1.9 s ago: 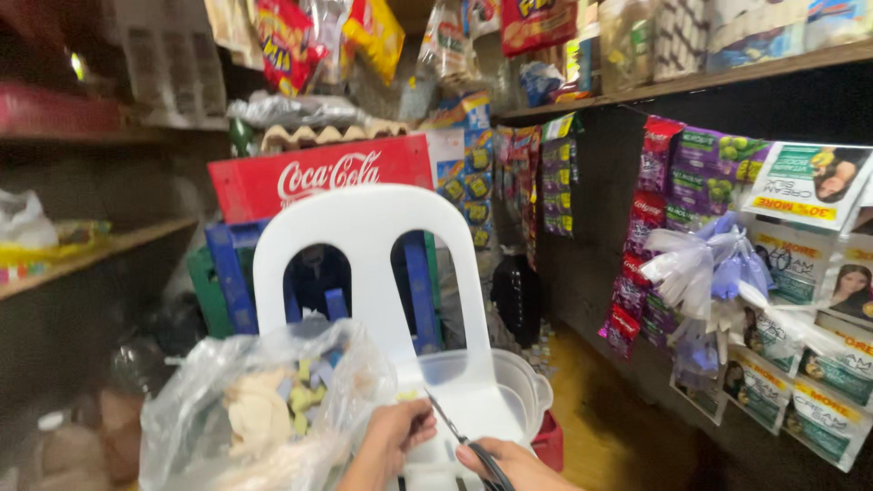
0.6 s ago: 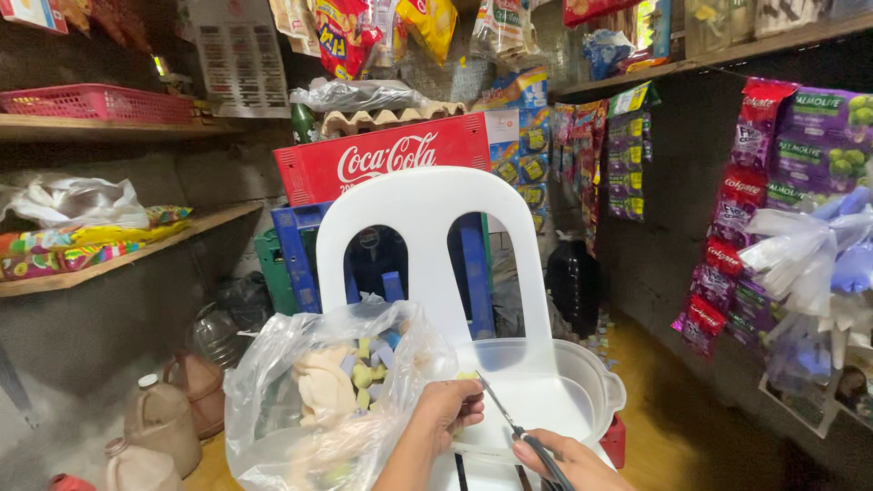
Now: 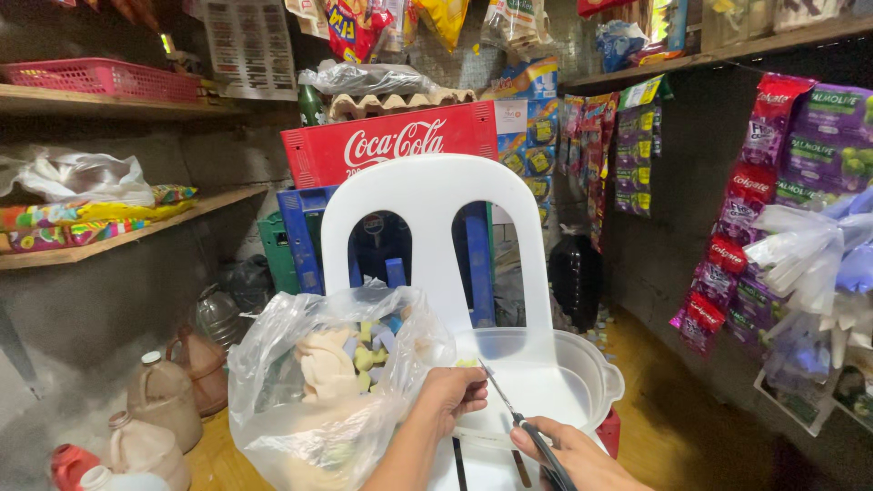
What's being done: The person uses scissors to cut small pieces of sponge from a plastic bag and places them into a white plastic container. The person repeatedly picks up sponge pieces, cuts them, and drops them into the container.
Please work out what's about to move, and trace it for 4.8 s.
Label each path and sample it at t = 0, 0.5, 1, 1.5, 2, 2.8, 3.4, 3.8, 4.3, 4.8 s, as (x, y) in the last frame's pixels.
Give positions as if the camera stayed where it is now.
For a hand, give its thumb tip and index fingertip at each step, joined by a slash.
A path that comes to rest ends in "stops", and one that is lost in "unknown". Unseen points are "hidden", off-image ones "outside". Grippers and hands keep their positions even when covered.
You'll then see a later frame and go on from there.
left hand: (483, 372)/(483, 377) (482, 373)/(483, 378) (475, 369)/(475, 372) (478, 371)/(480, 373) (475, 372)/(477, 375) (479, 379)/(481, 380) (470, 371)/(472, 375) (477, 379)/(468, 369) (476, 380)/(460, 368) (473, 377)/(461, 367)

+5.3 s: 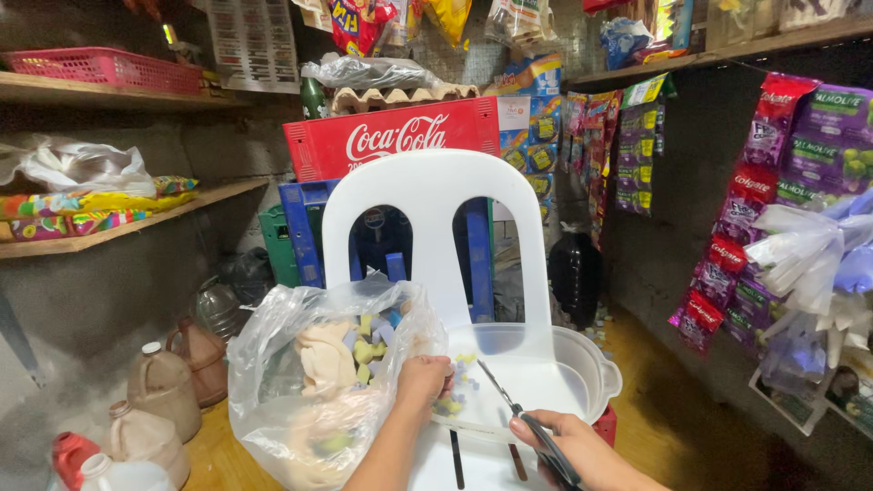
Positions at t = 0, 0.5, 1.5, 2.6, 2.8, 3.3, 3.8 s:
small yellow-green sponge piece: (449, 405) (454, 392) (465, 364) stops
left hand: (450, 368)/(449, 362) (449, 397)/(445, 390) (471, 369)/(471, 373) (471, 370)/(470, 377) (470, 370)/(470, 375) (466, 373)/(467, 376) (463, 372)/(465, 374)
right hand: (512, 418)/(513, 443) (527, 397)/(508, 434) (515, 418)/(511, 447) (504, 435)/(506, 443) stops

